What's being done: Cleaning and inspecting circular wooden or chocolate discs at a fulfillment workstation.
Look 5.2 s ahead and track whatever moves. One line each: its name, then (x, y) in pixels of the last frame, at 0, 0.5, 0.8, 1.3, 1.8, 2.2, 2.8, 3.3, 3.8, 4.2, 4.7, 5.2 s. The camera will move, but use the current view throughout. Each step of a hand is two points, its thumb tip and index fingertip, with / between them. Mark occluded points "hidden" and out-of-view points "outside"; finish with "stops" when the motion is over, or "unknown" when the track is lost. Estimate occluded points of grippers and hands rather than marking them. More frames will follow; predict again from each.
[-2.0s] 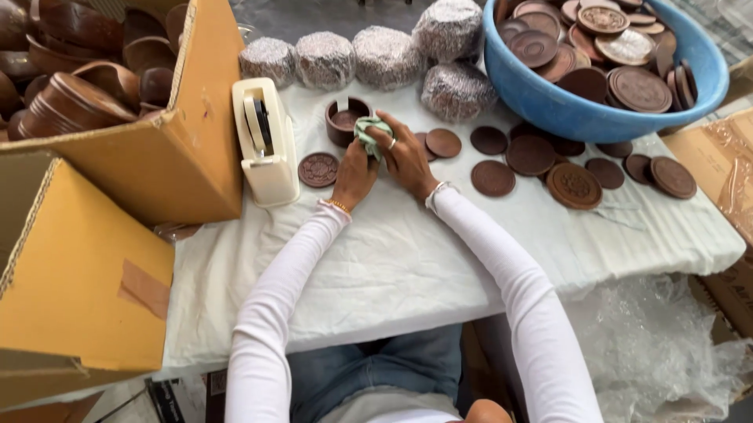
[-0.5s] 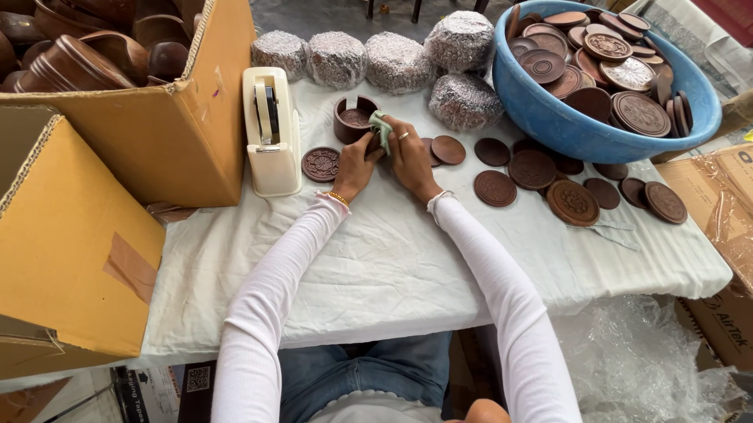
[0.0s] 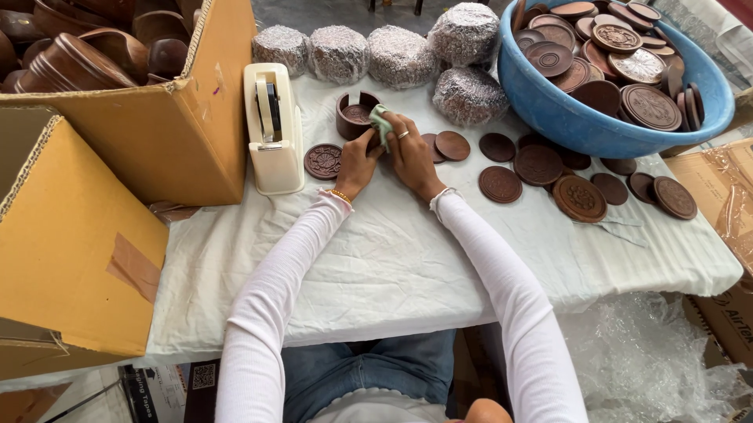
left hand: (382, 147)/(380, 131) (383, 148)/(381, 135) (380, 151)/(377, 143) (384, 147)/(379, 137) (382, 150)/(377, 138) (385, 142)/(379, 132) (375, 149)/(373, 139) (378, 151)/(372, 139) (376, 153)/(372, 144) (386, 148)/(380, 130) (384, 151)/(376, 136) (383, 145)/(375, 133)
right hand: (390, 133)/(386, 112) (394, 134)/(391, 112) (383, 144)/(369, 128) (389, 139)/(382, 117) (384, 141)/(378, 120) (393, 130)/(390, 110) (384, 143)/(366, 128) (380, 142)/(363, 129) (379, 145)/(363, 131) (400, 129)/(397, 112) (391, 132)/(389, 108) (390, 134)/(388, 107)

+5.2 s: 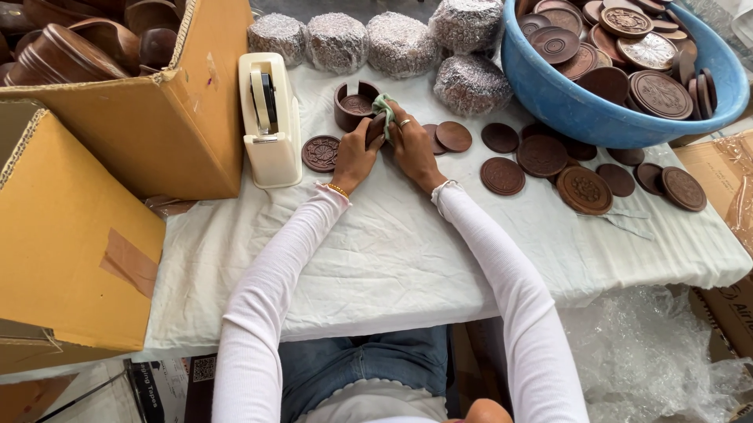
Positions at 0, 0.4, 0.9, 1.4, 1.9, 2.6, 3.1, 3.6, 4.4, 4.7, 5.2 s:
light green cloth: (384, 113) (381, 108) (375, 108) (372, 108) (368, 112) (374, 106) (371, 106) (367, 109) (384, 110) (380, 123) (377, 121)
right hand: (391, 125)/(388, 97) (388, 127)/(381, 100) (382, 132)/(372, 105) (378, 138)/(364, 111) (381, 140)/(356, 121) (383, 135)/(375, 103) (384, 135)/(370, 108) (375, 137)/(367, 116) (394, 125)/(394, 109) (383, 134)/(387, 120) (390, 136)/(376, 103)

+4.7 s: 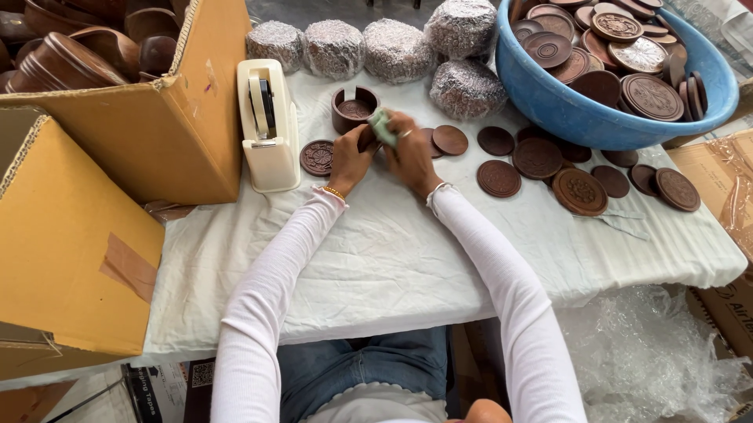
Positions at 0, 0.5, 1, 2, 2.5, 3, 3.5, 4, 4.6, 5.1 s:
light green cloth: (382, 127) (379, 125) (375, 123) (365, 129) (369, 125) (367, 127) (366, 126) (366, 121) (374, 118) (380, 122)
left hand: (379, 140)/(375, 123) (380, 143)/(376, 128) (379, 142)/(374, 131) (378, 141)/(370, 119) (376, 139)/(371, 119) (374, 141)/(369, 125) (378, 140)/(370, 120) (359, 126)/(363, 116) (354, 115)/(366, 106) (378, 143)/(369, 109)
right hand: (385, 138)/(389, 124) (392, 140)/(378, 107) (395, 142)/(377, 107) (387, 144)/(364, 116) (393, 143)/(370, 111) (386, 144)/(359, 119) (387, 144)/(361, 117) (384, 143)/(356, 119) (381, 147)/(361, 130) (396, 141)/(381, 108)

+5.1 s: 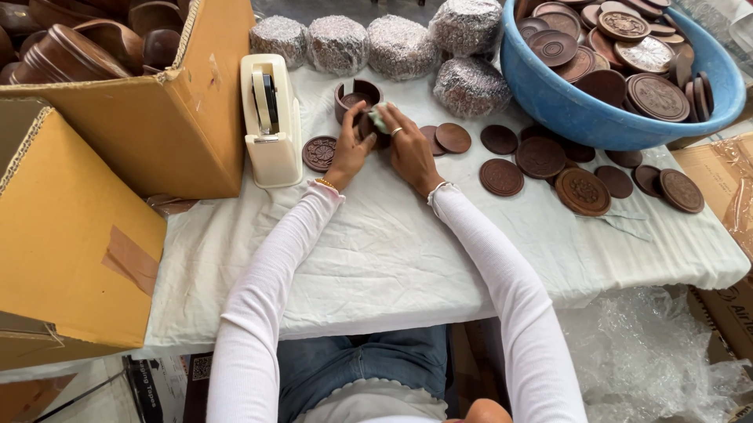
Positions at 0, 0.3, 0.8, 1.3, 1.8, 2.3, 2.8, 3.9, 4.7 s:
light green cloth: (379, 119) (379, 116) (379, 119) (386, 124) (389, 128) (390, 129) (389, 130) (380, 133) (375, 134)
left hand: (377, 140)/(367, 106) (371, 129)/(357, 100) (364, 131)/(364, 106) (374, 138)/(371, 106) (368, 132)/(376, 110) (368, 130)/(378, 110) (367, 130)/(379, 115) (354, 114)/(376, 113) (353, 112)/(369, 108)
right hand: (394, 138)/(380, 105) (390, 140)/(371, 116) (383, 143)/(369, 119) (389, 133)/(380, 110) (390, 138)/(388, 119) (391, 140)/(389, 123) (391, 138)/(389, 121) (378, 147)/(377, 128) (367, 157)/(355, 133)

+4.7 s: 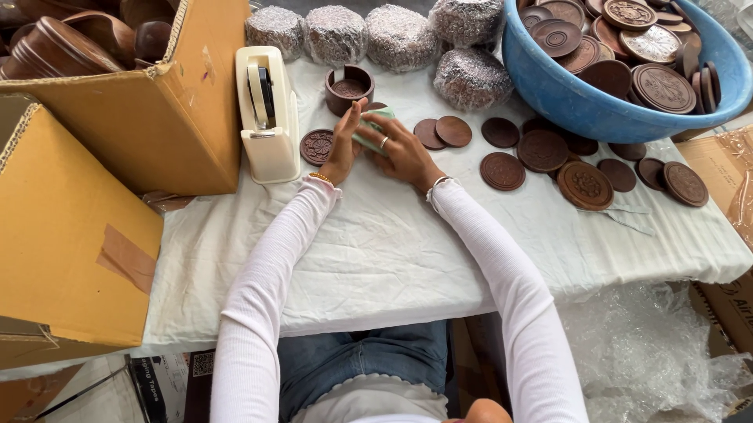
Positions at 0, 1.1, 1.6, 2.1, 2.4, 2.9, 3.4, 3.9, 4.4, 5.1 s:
light green cloth: (375, 127) (405, 110) (390, 107) (388, 108) (378, 113) (379, 110) (378, 109) (377, 111) (370, 115) (384, 101)
dark brown wooden disc: (373, 116) (375, 119) (381, 123) (378, 119) (374, 120) (372, 117) (366, 106) (366, 108) (358, 98) (365, 110)
left hand: (353, 105)/(369, 100) (385, 135)/(368, 104) (387, 141)/(381, 113) (385, 140)/(379, 110) (381, 139)/(373, 106) (360, 109)/(370, 104) (353, 110)/(364, 101) (350, 110)/(364, 101) (341, 106)/(349, 93) (347, 107)/(361, 98)
right hand: (368, 151)/(355, 126) (411, 109)/(411, 84) (400, 130)/(386, 90) (401, 128)/(390, 86) (384, 143)/(361, 109) (387, 139)/(364, 103) (386, 135)/(364, 103) (382, 143)/(359, 109) (378, 140)/(351, 119) (391, 125)/(374, 93)

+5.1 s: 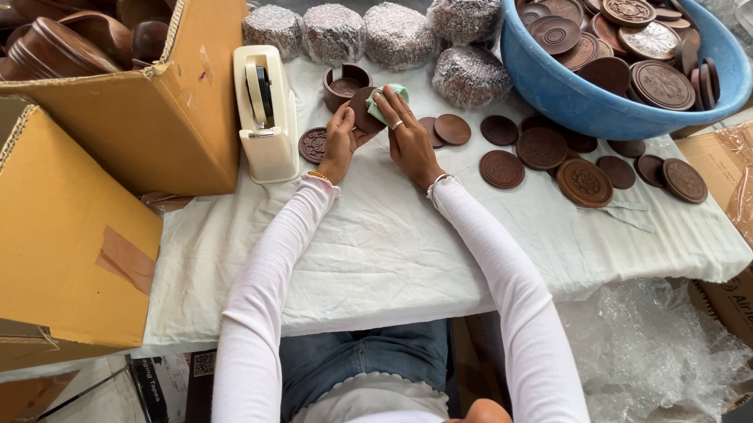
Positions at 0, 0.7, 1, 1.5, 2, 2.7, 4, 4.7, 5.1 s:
light green cloth: (387, 100) (375, 110) (386, 100) (381, 101) (375, 111) (380, 102) (382, 105) (384, 105) (386, 97)
left hand: (349, 106)/(363, 97) (339, 102)/(369, 96) (347, 105)/(376, 107) (345, 103)/(377, 105) (340, 104)/(370, 103) (348, 107)/(373, 108) (354, 106)/(372, 98) (332, 99)/(365, 95) (343, 101)/(371, 97)
right hand: (393, 124)/(377, 92) (381, 135)/(357, 111) (384, 125)/(371, 93) (378, 133)/(361, 104) (375, 138)/(352, 115) (378, 136)/(358, 106) (377, 135)/(366, 97) (384, 132)/(367, 97) (384, 121)/(370, 86)

